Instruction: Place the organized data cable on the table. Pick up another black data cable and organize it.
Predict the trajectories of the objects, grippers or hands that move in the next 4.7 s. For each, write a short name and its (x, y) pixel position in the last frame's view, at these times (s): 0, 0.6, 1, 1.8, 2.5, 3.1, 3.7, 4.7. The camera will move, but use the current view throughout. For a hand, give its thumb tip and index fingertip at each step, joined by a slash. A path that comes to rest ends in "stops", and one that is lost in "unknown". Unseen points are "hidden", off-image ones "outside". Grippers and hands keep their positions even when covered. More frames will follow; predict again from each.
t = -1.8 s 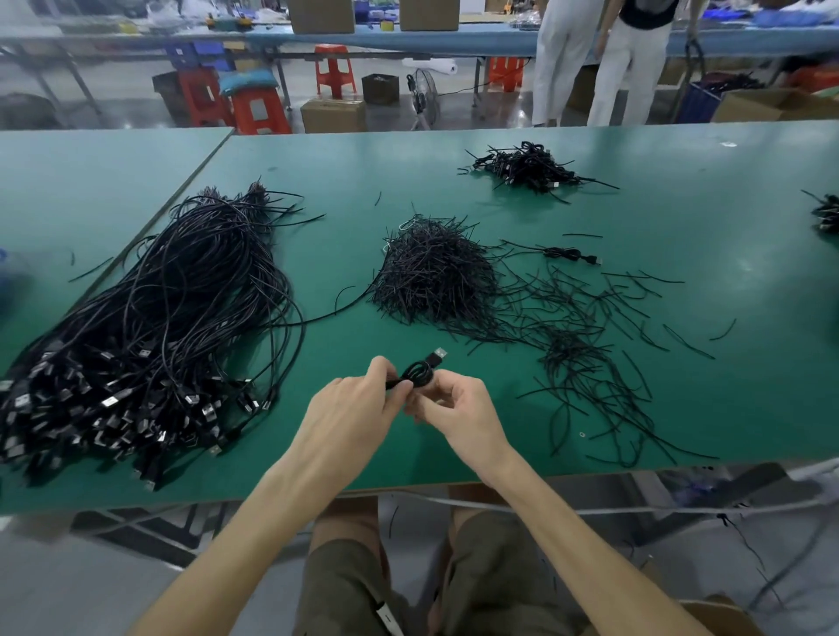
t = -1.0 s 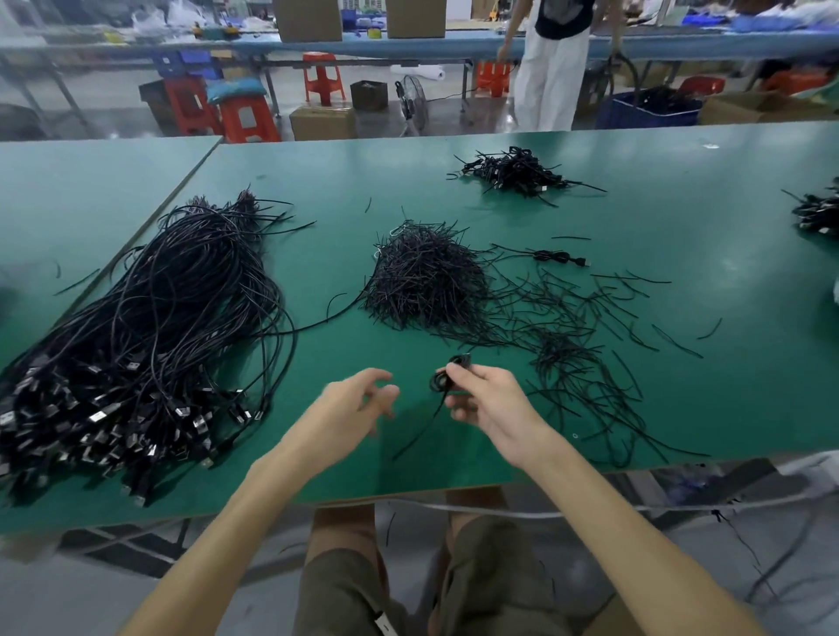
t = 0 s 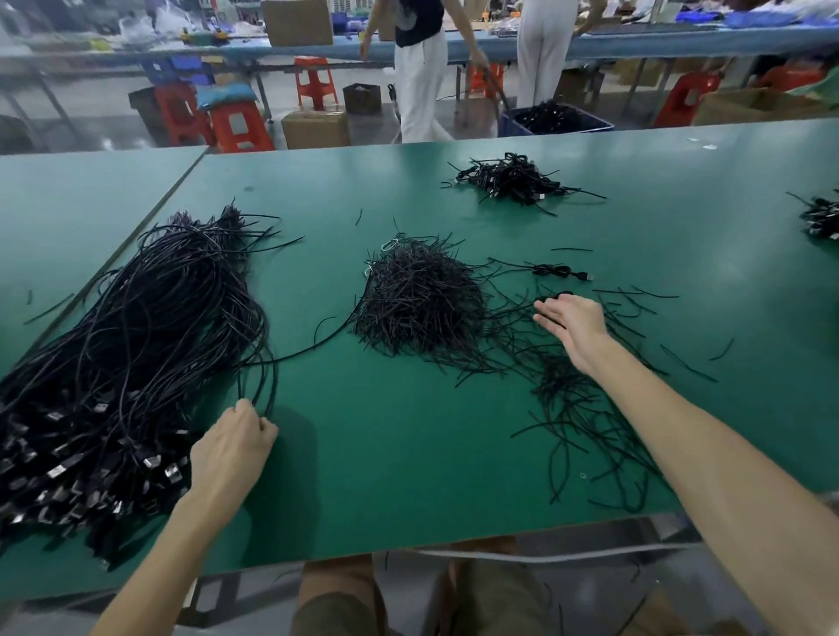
black USB data cable: (260, 387) (285, 384) (345, 430) (344, 468) (395, 472) (391, 463) (339, 478) (375, 492)
left hand: (256, 420)/(246, 436) (318, 421)/(314, 432) (350, 458)/(347, 444) (321, 404)/(354, 465) (414, 492)/(424, 469) (398, 479)/(413, 438) (309, 393)/(333, 451) (378, 477)/(384, 541)
right hand: (547, 309)/(556, 302) (381, 428)/(346, 375) (380, 466)/(354, 455) (361, 506)/(357, 517) (391, 442)/(426, 460) (406, 466)/(411, 484) (366, 498)/(410, 519) (385, 449)/(427, 477)

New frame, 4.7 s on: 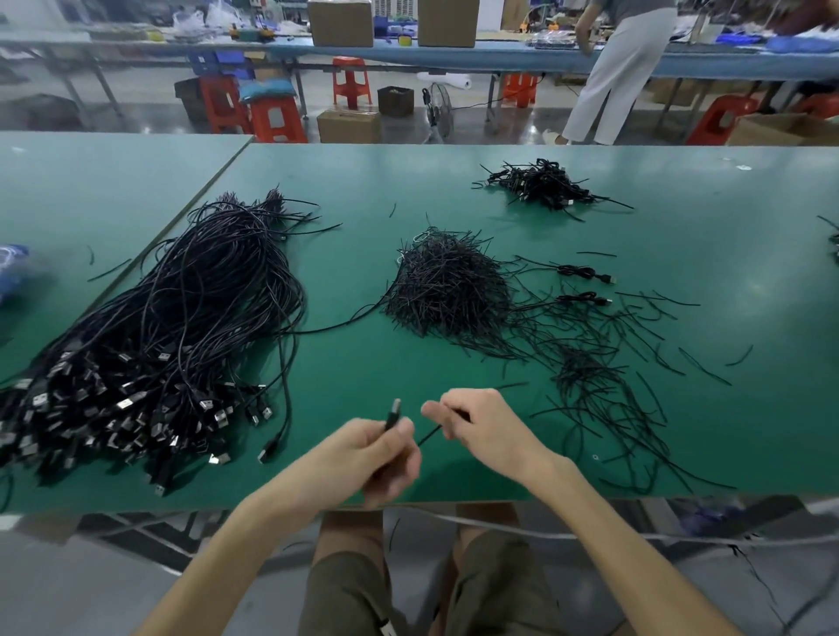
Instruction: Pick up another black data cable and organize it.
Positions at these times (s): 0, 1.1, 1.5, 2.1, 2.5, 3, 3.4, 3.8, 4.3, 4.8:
black USB data cable: (409, 435) (388, 412) (401, 409) (413, 418) (423, 412) (434, 426) (426, 443) (422, 444) (424, 460) (409, 411)
left hand: (415, 419)/(418, 473) (375, 373)/(412, 375) (376, 368)/(387, 393) (426, 412)/(448, 434) (442, 406)/(460, 422) (425, 424)/(436, 431) (417, 443)/(413, 429) (412, 445)/(417, 438) (416, 464)/(424, 443) (398, 419)/(383, 438)
right hand: (419, 401)/(453, 434) (413, 429)/(397, 411) (402, 444)/(409, 411) (413, 446)/(406, 403) (417, 435)/(423, 399) (418, 443)/(425, 409) (428, 457)/(424, 421) (428, 462)/(425, 446) (444, 459)/(425, 455) (421, 430)/(407, 383)

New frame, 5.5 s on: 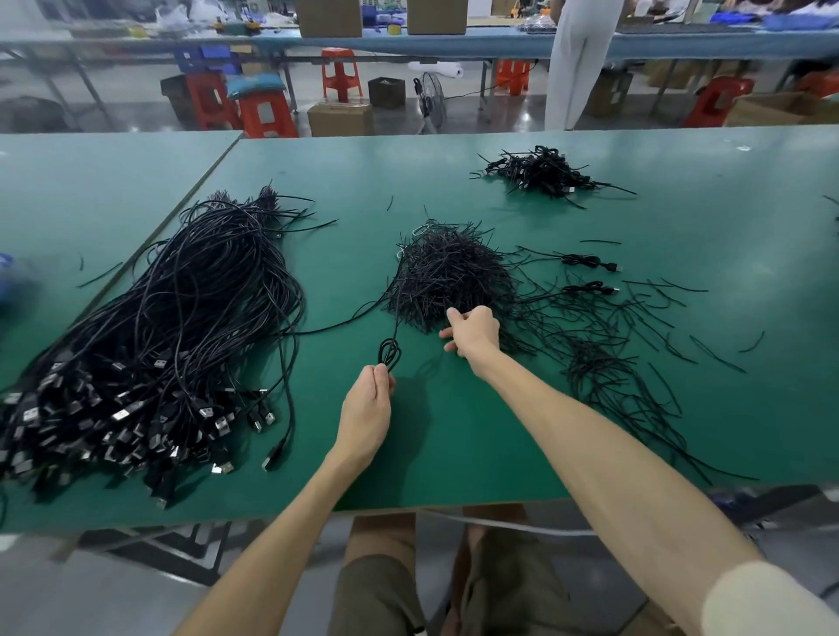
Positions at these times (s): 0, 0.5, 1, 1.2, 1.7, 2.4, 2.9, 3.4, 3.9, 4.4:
black USB data cable: (388, 357) (390, 356) (407, 364) (411, 366) (418, 370) (430, 393) stops
black twist tie: (452, 315) (451, 334) (418, 376) (416, 379) (414, 386) (420, 400) (419, 398) (419, 397) (425, 396) (431, 388)
left hand: (379, 365)/(389, 392) (380, 364)/(392, 391) (395, 369)/(403, 391) (400, 368)/(405, 395) (401, 367)/(400, 400) (413, 389)/(417, 408) (413, 382)/(406, 414) (412, 379)/(413, 415) (414, 379)/(408, 418) (401, 384)/(422, 376)
right hand: (455, 311)/(452, 326) (452, 336)/(454, 351) (424, 377)/(419, 393) (424, 375)/(420, 395) (420, 387)/(423, 407) (399, 416)/(404, 373) (412, 406)/(417, 392) (422, 401)/(422, 398) (428, 398)/(430, 397) (437, 390)/(437, 394)

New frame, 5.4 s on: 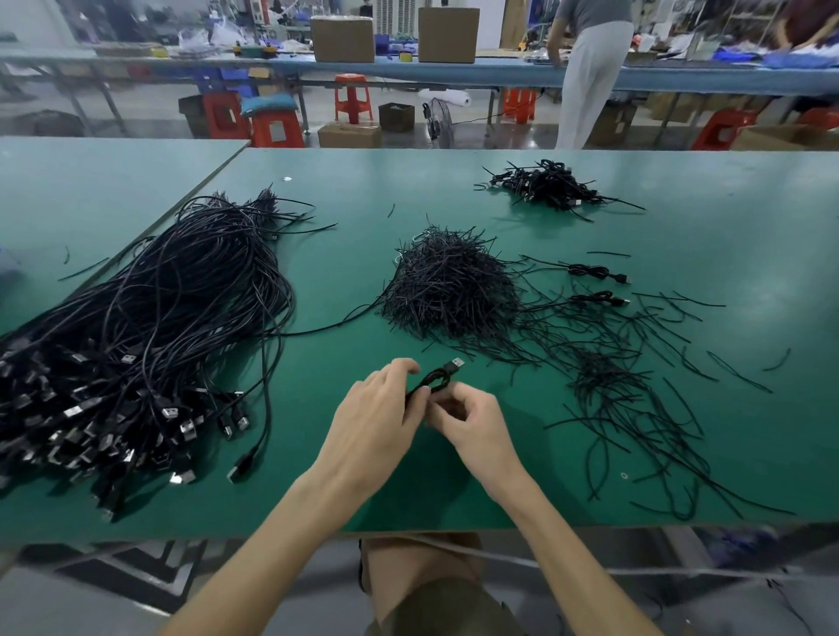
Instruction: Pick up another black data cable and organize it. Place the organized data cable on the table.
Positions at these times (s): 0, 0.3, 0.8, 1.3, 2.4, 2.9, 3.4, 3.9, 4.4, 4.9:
black USB data cable: (434, 379) (427, 379) (424, 396) (430, 385) (433, 409) (443, 377) (448, 381) (448, 373) (581, 302) (597, 314)
black USB data cable: hidden hidden hidden hidden hidden hidden hidden hidden (271, 359) (324, 362)
black twist tie: (429, 391) (431, 388) (426, 397) (421, 396) (426, 401) (432, 389) (444, 387) (440, 374) hidden hidden
left hand: (426, 387)/(417, 365) (431, 389)/(425, 360) (412, 398)/(426, 378) (410, 395)/(418, 375) (404, 405)/(422, 383) (432, 387)/(413, 389) (431, 370)/(436, 363) (410, 389)/(423, 373) (269, 397)/(266, 402) (341, 388)/(321, 407)
right hand: (422, 401)/(422, 406) (427, 396)/(428, 401) (420, 404)/(420, 404) (426, 401)/(421, 399) (426, 402)/(429, 406) (426, 398)/(424, 396) (442, 387)/(439, 397) (442, 376)/(440, 380) (574, 297)/(569, 306) (552, 312)/(559, 295)

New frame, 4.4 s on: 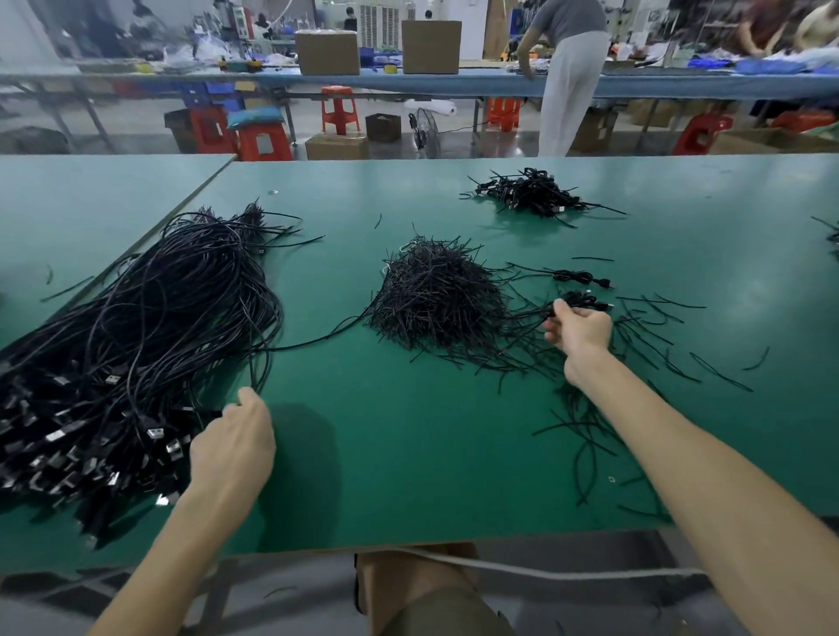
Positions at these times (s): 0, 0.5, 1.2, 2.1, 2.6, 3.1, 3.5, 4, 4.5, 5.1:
black USB data cable: (253, 378) (306, 380) (421, 428) (401, 450) (412, 434) (380, 449) (399, 439) (388, 452) (386, 435) (365, 434)
left hand: (251, 417)/(248, 422) (325, 405)/(304, 426) (415, 421)/(427, 426) (400, 389)/(423, 445) (418, 442)/(440, 449) (367, 402)/(368, 456) (411, 447)/(428, 453) (384, 433)/(400, 473) (387, 415)/(419, 405) (347, 398)/(363, 417)
right hand: (557, 305)/(552, 314) (535, 320)/(542, 304) (401, 435)/(403, 435) (407, 477)/(433, 514) (440, 403)/(452, 468) (415, 454)/(458, 496) (419, 407)/(422, 451) (410, 436)/(455, 466) (401, 415)/(405, 446) (380, 441)/(395, 439)

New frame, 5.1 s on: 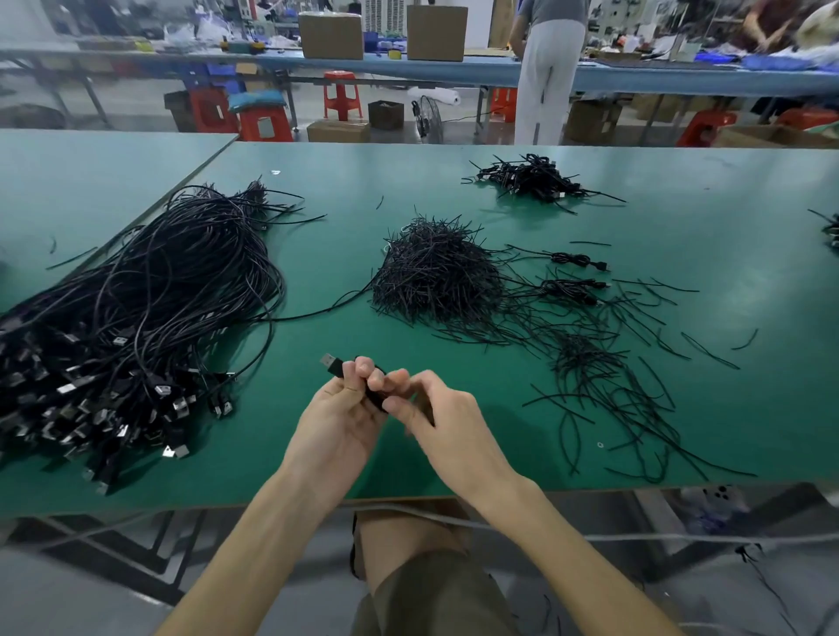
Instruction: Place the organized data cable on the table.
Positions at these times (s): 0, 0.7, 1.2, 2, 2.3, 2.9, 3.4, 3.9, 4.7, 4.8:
black USB data cable: (371, 392) (392, 394) (410, 396) (413, 411) (412, 388) (357, 331) (362, 333) (397, 353) (404, 376) (404, 378)
black twist tie: hidden hidden hidden hidden hidden hidden (435, 322) (400, 371) (388, 386) (388, 387)
left hand: (354, 357)/(370, 374) (397, 375)/(414, 406) (392, 395)/(392, 398) (405, 403)/(409, 402) (408, 384)/(386, 405) (345, 334)/(357, 365) (347, 336)/(361, 366) (382, 349)/(377, 383) (392, 367)/(390, 395) (391, 369)/(397, 395)
right hand: (385, 398)/(398, 400) (395, 418)/(387, 403) (407, 412)/(402, 384) (427, 410)/(420, 415) (423, 390)/(413, 386) (430, 316)/(445, 319) (440, 325)/(442, 348) (402, 376)/(407, 386) (381, 396)/(385, 357) (379, 396)/(382, 358)

